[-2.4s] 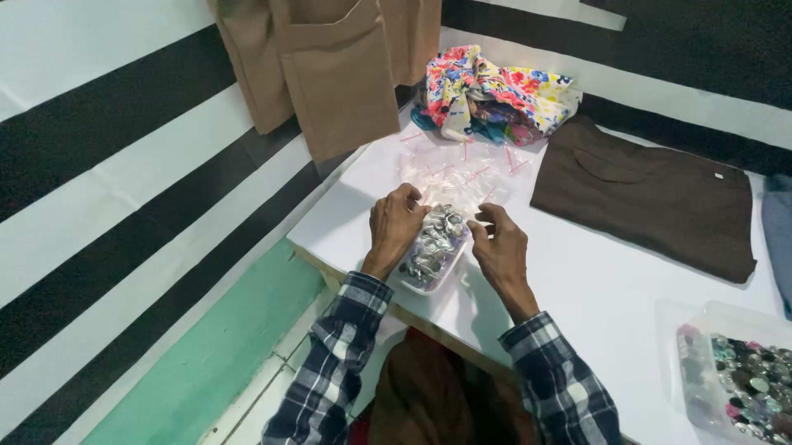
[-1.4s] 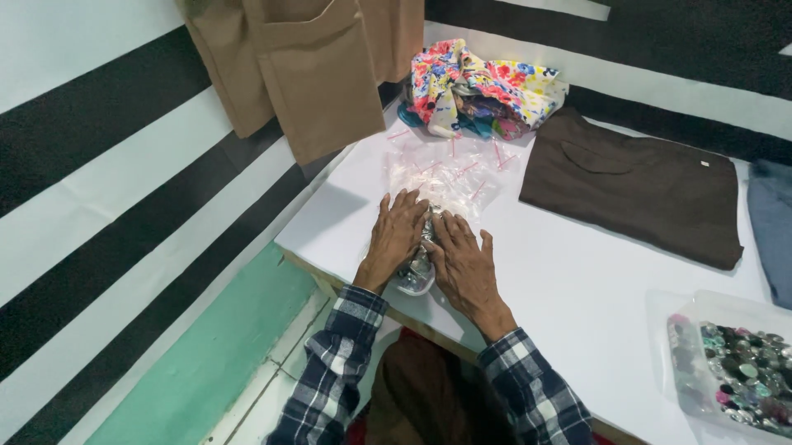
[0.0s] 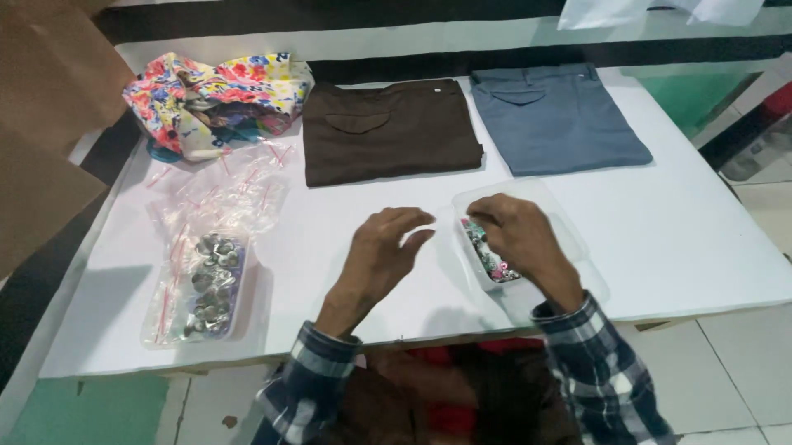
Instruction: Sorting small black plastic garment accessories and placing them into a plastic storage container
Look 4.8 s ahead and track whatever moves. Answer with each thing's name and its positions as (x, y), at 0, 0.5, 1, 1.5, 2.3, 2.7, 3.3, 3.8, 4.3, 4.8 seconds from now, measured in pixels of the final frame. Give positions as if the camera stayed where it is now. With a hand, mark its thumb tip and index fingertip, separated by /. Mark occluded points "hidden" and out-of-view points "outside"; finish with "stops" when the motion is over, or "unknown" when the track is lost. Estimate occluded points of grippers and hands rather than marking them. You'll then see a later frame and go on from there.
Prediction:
small black button: hidden hidden hidden hidden (493, 204) (421, 204) (383, 241) (379, 240) (386, 241) (392, 242)
small black button: hidden hidden hidden hidden (503, 203) (438, 211) (391, 242) (388, 240) (394, 241) (400, 243)
left hand: (430, 233)/(434, 221) (485, 226)/(487, 232) (481, 229)/(483, 232) (483, 213)/(493, 210) (493, 206)/(495, 198) (421, 205)/(416, 196) (379, 244)/(383, 238) (381, 245)/(385, 235) (400, 237)/(395, 223) (477, 234)/(487, 228)
right hand: (475, 216)/(470, 208) (504, 232)/(506, 228) (513, 232)/(511, 227) (505, 246)/(501, 242) (505, 206)/(503, 197) (443, 213)/(441, 205) (396, 244)/(393, 236) (393, 247)/(394, 233) (428, 256)/(428, 244) (502, 236)/(501, 238)

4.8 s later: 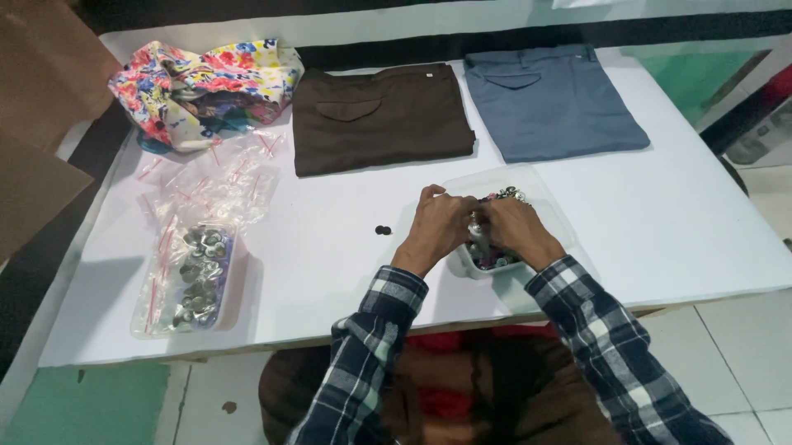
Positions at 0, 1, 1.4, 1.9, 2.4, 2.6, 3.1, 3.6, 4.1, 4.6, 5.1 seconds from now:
left hand: (464, 220)/(475, 214) (458, 212)/(470, 205) (458, 221)/(470, 208) (464, 214)/(472, 216) (459, 211)/(473, 198) (460, 208)/(475, 196) (467, 208)/(478, 196) (457, 206)/(478, 191) (465, 207)/(481, 197) (479, 216)/(484, 199) (481, 210)/(487, 206)
right hand: (490, 222)/(490, 224) (488, 219)/(482, 221) (492, 209)/(477, 201) (490, 219)/(489, 212) (488, 217)/(491, 218) (491, 205)/(488, 205) (486, 204)/(480, 193) (496, 225)/(486, 212) (484, 222)/(478, 215) (491, 208)/(490, 210) (491, 208)/(486, 220)

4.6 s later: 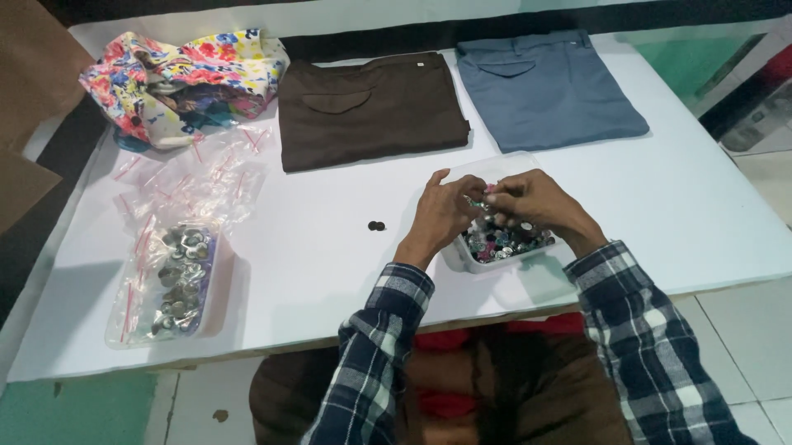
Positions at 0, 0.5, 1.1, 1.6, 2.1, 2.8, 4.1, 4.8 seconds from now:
right hand: (489, 202)/(487, 204) (488, 202)/(484, 215) (509, 202)/(497, 205) (518, 216)/(512, 213) (520, 209)/(507, 207) (499, 206)/(485, 207) (501, 236)/(499, 227) (507, 215)/(502, 212)

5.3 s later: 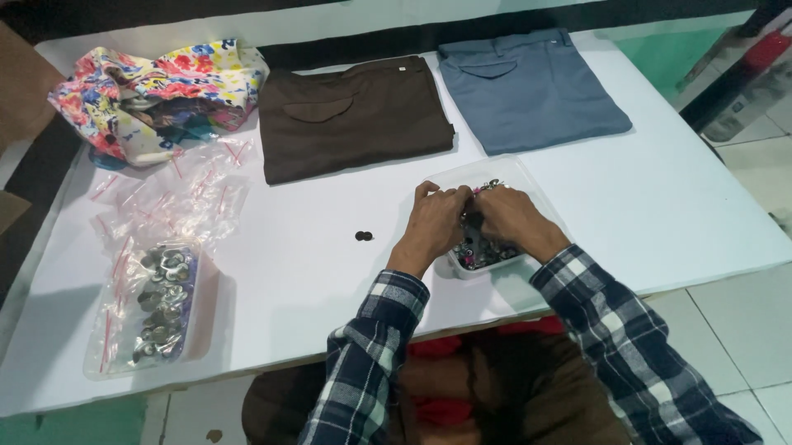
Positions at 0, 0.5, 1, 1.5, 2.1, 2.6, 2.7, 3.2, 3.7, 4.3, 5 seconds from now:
left hand: (448, 221)/(466, 201) (447, 223)/(464, 196) (451, 221)/(465, 203) (462, 220)/(467, 207) (466, 212)/(474, 208) (466, 213)/(472, 208) (464, 214)/(472, 210) (462, 213)/(474, 209) (466, 214)/(475, 210) (476, 211)/(477, 203) (476, 204)/(481, 197)
right hand: (486, 222)/(488, 216) (477, 236)/(476, 231) (480, 224)/(471, 220) (485, 214)/(478, 211) (497, 226)/(496, 218) (494, 224)/(497, 216) (494, 220)/(497, 212) (488, 209)/(484, 206) stops

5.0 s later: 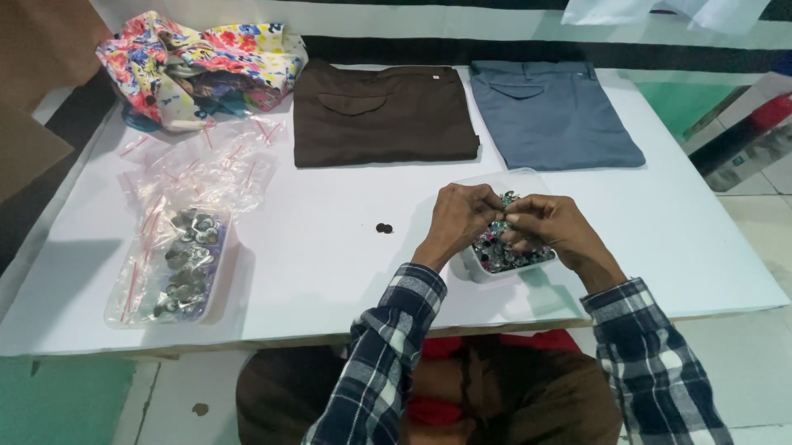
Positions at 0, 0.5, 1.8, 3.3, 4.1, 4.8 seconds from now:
small black button: (501, 211) (490, 200) (375, 235) stops
small black button: (507, 214) (496, 202) (387, 235) stops
left hand: (497, 212)/(503, 207) (487, 205)/(487, 197) (367, 241)/(367, 231) (370, 240)/(364, 223) (487, 230)/(503, 226) (488, 222)/(498, 213)
right hand: (508, 220)/(505, 212) (496, 209)/(492, 199) (386, 242)/(394, 227) (386, 238)/(391, 224) (532, 222)/(518, 214) (514, 226)/(512, 217)

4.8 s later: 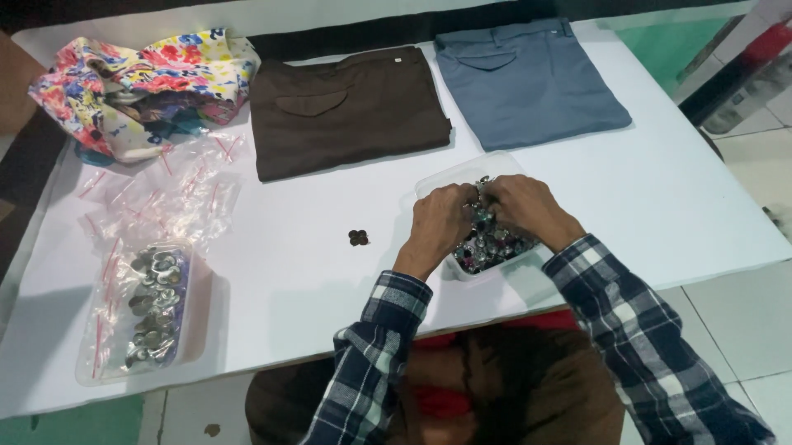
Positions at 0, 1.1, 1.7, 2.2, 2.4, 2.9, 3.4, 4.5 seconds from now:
left hand: (463, 212)/(473, 201) (466, 200)/(478, 191) (467, 192)/(475, 185) (467, 198)/(472, 188) (466, 197)/(474, 186) (468, 194)/(473, 183) (466, 195)/(477, 184) (470, 202)/(478, 195)
right hand: (494, 211)/(491, 201) (488, 196)/(473, 193) (515, 205)/(508, 205) (495, 210)/(492, 210) (493, 198)/(483, 196) (486, 215)/(478, 207) (500, 222)/(498, 216) (495, 205)/(485, 196)

